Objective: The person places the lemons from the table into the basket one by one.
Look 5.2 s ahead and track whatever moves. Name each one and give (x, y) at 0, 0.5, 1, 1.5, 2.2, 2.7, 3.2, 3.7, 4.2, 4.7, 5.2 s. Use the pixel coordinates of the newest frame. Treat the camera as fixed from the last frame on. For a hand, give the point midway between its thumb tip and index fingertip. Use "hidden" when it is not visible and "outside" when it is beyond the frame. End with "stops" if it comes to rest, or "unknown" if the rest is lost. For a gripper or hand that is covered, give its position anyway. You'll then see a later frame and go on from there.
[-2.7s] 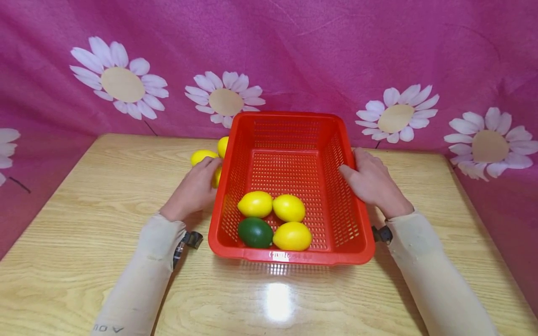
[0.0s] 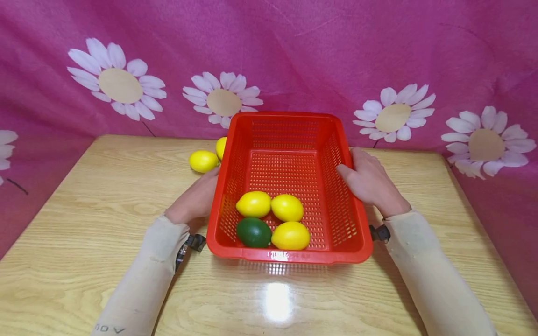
yellow lemon: hidden (214, 187) (214, 184) (208, 181) (199, 175) (196, 167) (202, 155) (211, 147) (226, 146) (239, 147) (251, 152)
left hand: (245, 190) (237, 183) (235, 182) (228, 182) (217, 176) (215, 167) (219, 157) (228, 150) (242, 149) (254, 151) (265, 155)

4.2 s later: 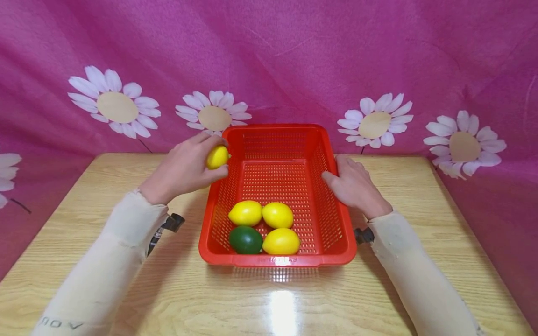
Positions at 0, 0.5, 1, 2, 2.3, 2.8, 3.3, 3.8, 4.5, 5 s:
yellow lemon: (216, 158) (228, 158) (240, 162) (264, 155) (268, 155) (270, 160) (268, 167) (266, 176) (267, 182) (265, 183)
left hand: (231, 159) (243, 161) (254, 165) (277, 158) (279, 159) (281, 163) (279, 169) (278, 178) (280, 184) (278, 185)

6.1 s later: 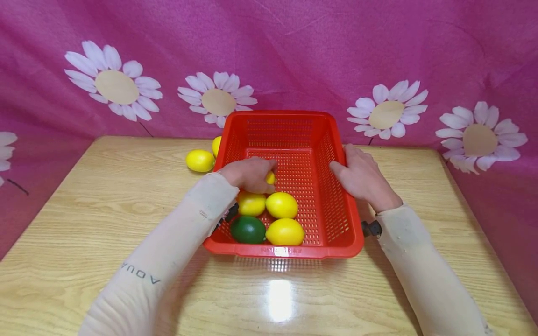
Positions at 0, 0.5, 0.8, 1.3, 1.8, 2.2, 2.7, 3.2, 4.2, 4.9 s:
left hand: (280, 182) (279, 183) (279, 182) (281, 176) (282, 174) (283, 173) (281, 157) (252, 140) (213, 152) (212, 159)

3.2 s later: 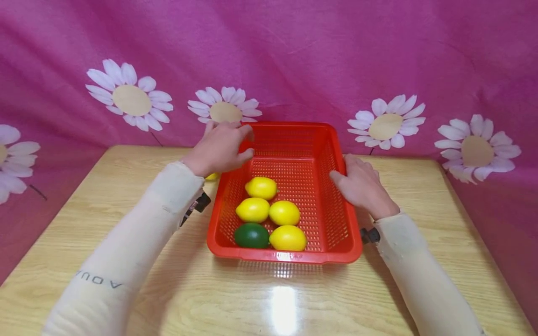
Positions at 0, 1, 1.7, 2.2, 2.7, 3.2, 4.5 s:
left hand: (257, 149) (219, 160) (219, 166) (224, 166) (227, 169) stops

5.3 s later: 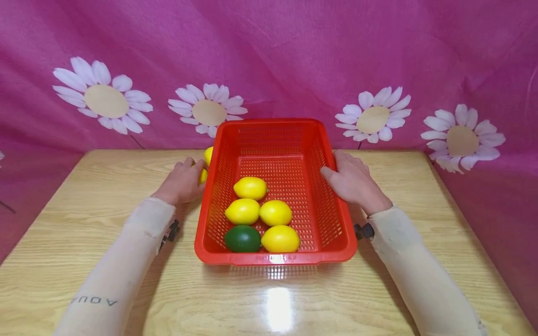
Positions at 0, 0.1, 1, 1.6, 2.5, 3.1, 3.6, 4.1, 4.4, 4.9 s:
yellow lemon: (202, 175) (202, 176) (194, 166) (194, 152) (208, 137) (225, 131) (239, 132) (246, 131) (250, 132) (254, 133)
left hand: (215, 175) (215, 176) (208, 166) (208, 151) (222, 136) (239, 133) (252, 134) (259, 135) (263, 136) (266, 136)

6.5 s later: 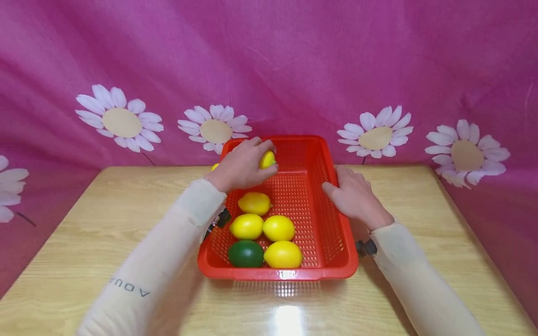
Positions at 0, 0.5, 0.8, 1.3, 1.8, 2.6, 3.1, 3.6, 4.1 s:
yellow lemon: (266, 160) (260, 169) (266, 172) (263, 177) (261, 181) (258, 183) (258, 184) (258, 183) hidden
left hand: (278, 163) (277, 174) (276, 172) (274, 178) (272, 181) (268, 187) (267, 185) (266, 181) (269, 173)

